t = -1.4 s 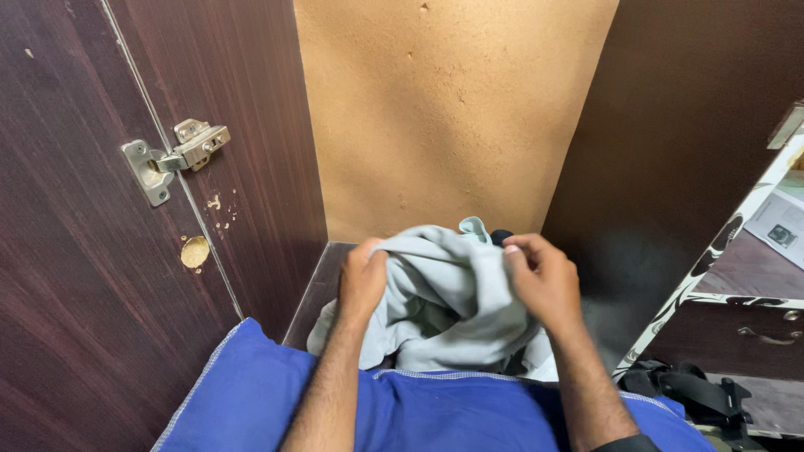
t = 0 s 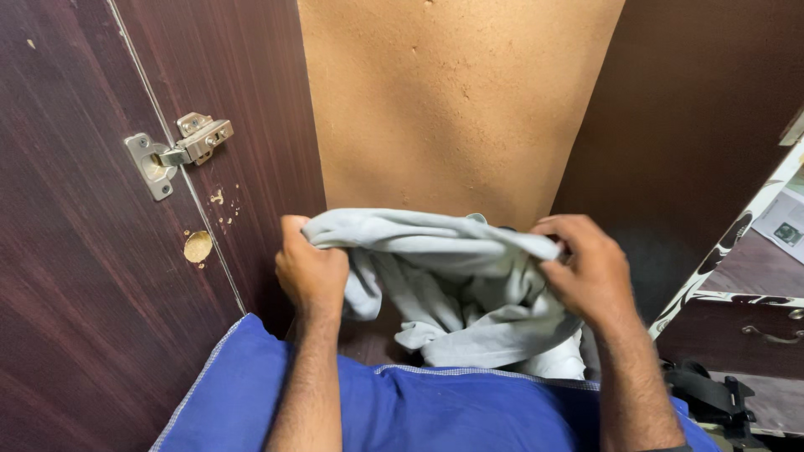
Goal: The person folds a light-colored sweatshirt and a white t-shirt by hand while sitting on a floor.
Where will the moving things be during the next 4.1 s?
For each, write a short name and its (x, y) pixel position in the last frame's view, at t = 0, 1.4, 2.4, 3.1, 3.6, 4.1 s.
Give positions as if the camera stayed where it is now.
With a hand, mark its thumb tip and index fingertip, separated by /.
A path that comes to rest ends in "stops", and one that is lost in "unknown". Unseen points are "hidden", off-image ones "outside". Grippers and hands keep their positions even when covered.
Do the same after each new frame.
light grey sweatshirt: (446, 276) (435, 304) (451, 291) (414, 303) (429, 296) (459, 270)
left hand: (323, 238)/(311, 226) (390, 291)/(375, 294) (325, 243)/(318, 242) (379, 266)/(400, 227) (327, 247)/(346, 217) (310, 226)/(303, 200)
right hand: (546, 256)/(543, 230) (519, 286)/(535, 257) (578, 259)/(576, 241) (457, 288)/(467, 256) (536, 241)/(525, 247) (627, 206)/(611, 198)

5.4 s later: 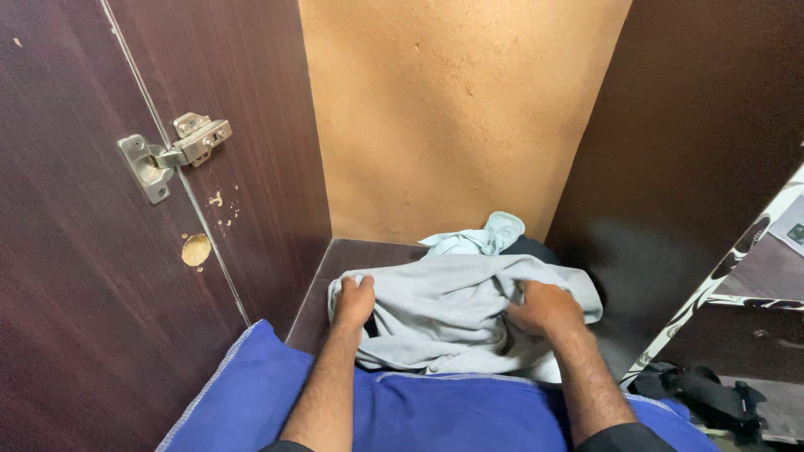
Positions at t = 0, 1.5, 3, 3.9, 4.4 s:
light grey sweatshirt: (452, 311) (448, 294) (444, 320) (446, 289) (450, 281)
left hand: (371, 281)/(360, 287) (307, 252)/(296, 218) (436, 259)/(419, 227) (393, 240)/(397, 200) (384, 218)/(395, 209)
right hand: (511, 310)/(523, 289) (596, 240)/(626, 203) (469, 254)/(445, 242) (510, 243)/(501, 233) (493, 257)/(478, 243)

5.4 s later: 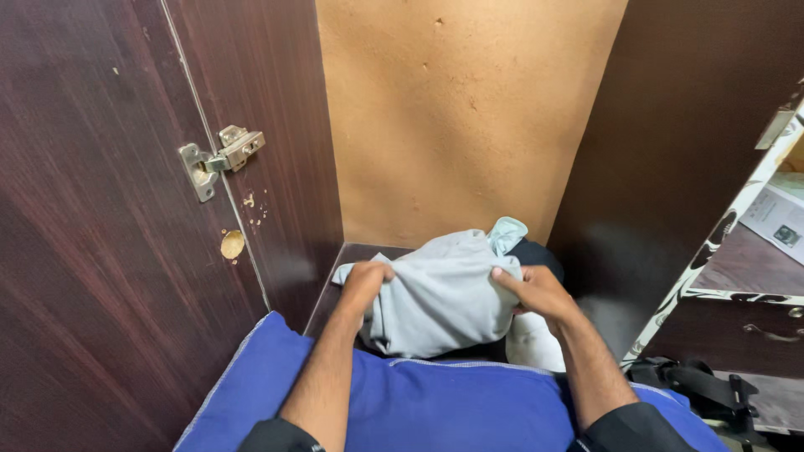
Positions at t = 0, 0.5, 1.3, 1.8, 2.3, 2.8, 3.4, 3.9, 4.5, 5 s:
light grey sweatshirt: (440, 295) (445, 293) (429, 287) (426, 281) (424, 282) (432, 288) (435, 295) (432, 298) (441, 295) (444, 296)
left hand: (388, 273)/(391, 279) (404, 268)/(405, 253) (437, 321)/(429, 306) (454, 365)/(451, 283) (435, 332)/(418, 266) (445, 338)/(445, 277) (435, 328)/(438, 282) (431, 326)/(414, 276) (447, 329)/(438, 256) (443, 325)/(434, 251)
right hand: (493, 271)/(493, 286) (497, 276)/(494, 258) (454, 319)/(448, 299) (458, 300)/(462, 282) (449, 323)/(445, 295) (461, 318)/(456, 280) (474, 323)/(465, 312) (458, 346)/(435, 267) (474, 306)/(472, 270) (473, 307)/(479, 270)

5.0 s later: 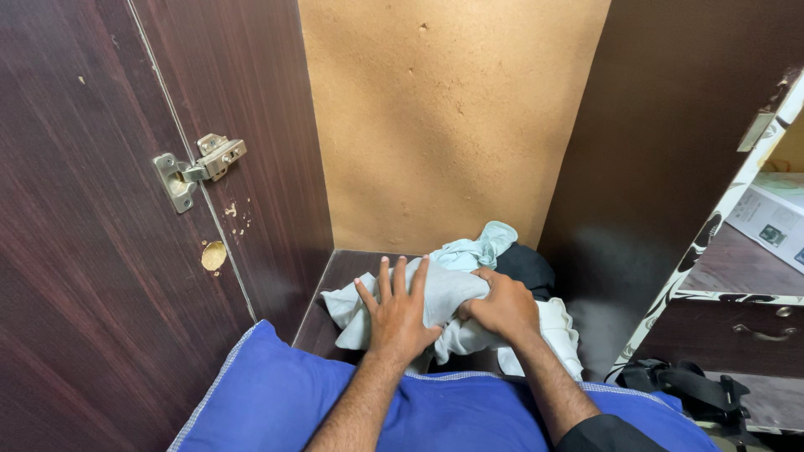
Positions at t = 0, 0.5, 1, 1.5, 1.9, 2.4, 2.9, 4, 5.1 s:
light grey sweatshirt: (437, 305) (440, 312) (439, 316) (439, 317) (441, 315) (439, 288) (445, 282) (454, 281) (467, 279)
left hand: (437, 334)/(426, 259) (431, 334)/(437, 254) (435, 332)/(422, 283) (432, 325)/(416, 281) (435, 316)/(421, 270) (421, 273)/(378, 250) (428, 286)/(391, 257) (423, 308)/(396, 247) (448, 330)/(420, 250)
right hand: (466, 316)/(472, 278) (468, 319)/(469, 297) (459, 311)/(465, 280) (470, 355)/(452, 272) (461, 327)/(451, 278) (466, 284)/(478, 254) (472, 275)/(477, 255) (474, 272)/(468, 267) (497, 267)/(472, 262)

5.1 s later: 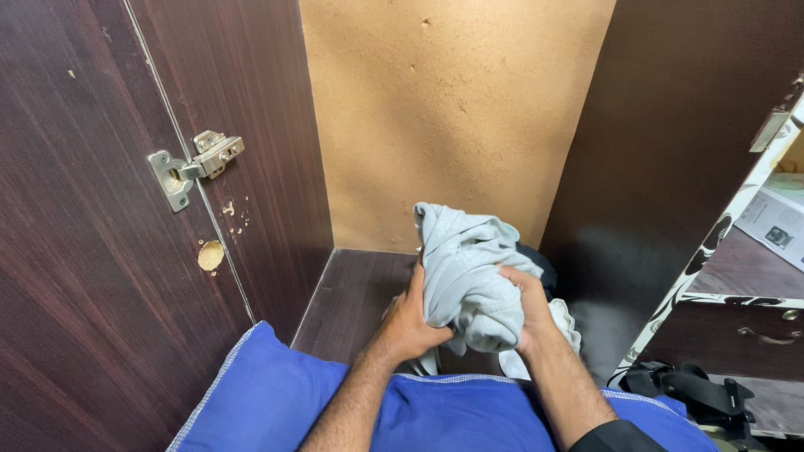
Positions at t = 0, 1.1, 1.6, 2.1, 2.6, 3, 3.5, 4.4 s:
light grey sweatshirt: (469, 279) (461, 291) (471, 289) (460, 300) (447, 298) (452, 302) (458, 304) (473, 320)
left hand: (449, 330)/(421, 250) (431, 320)/(449, 255) (442, 316)/(420, 246) (427, 323)/(415, 251) (431, 301)/(423, 248) (443, 319)/(422, 249) (442, 308)/(430, 259) (443, 327)/(438, 280)
right hand: (499, 267)/(474, 262) (460, 288)/(464, 269) (497, 266)/(474, 264) (491, 271)/(458, 270) (489, 264)/(491, 253) (466, 283)/(475, 260) (483, 279)/(482, 266) (490, 295)/(486, 284)

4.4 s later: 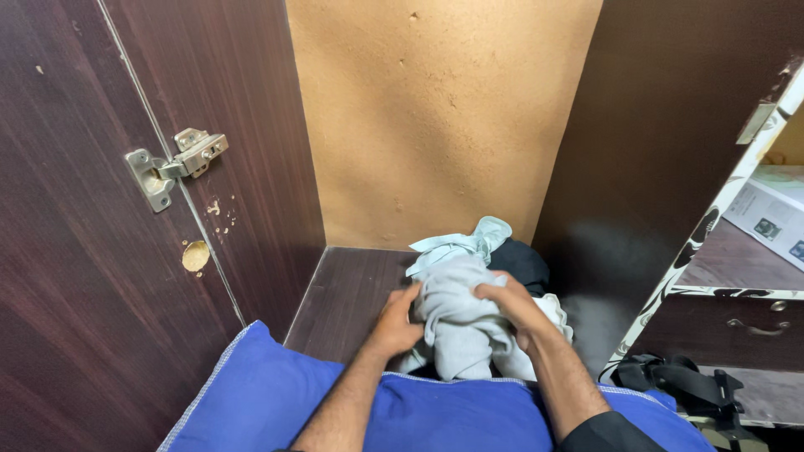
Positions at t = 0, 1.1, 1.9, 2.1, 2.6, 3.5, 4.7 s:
light grey sweatshirt: (461, 314) (471, 328) (470, 325) (479, 331) stops
left hand: (431, 322)/(426, 275) (468, 318)/(463, 291) (470, 327)/(468, 298) (478, 329)/(474, 293) (733, 419)/(754, 375) outside unknown
right hand: (477, 289)/(473, 278) (473, 304)/(471, 285) (475, 307)/(480, 289) (493, 313)/(501, 289) (760, 420)/(764, 375) unknown

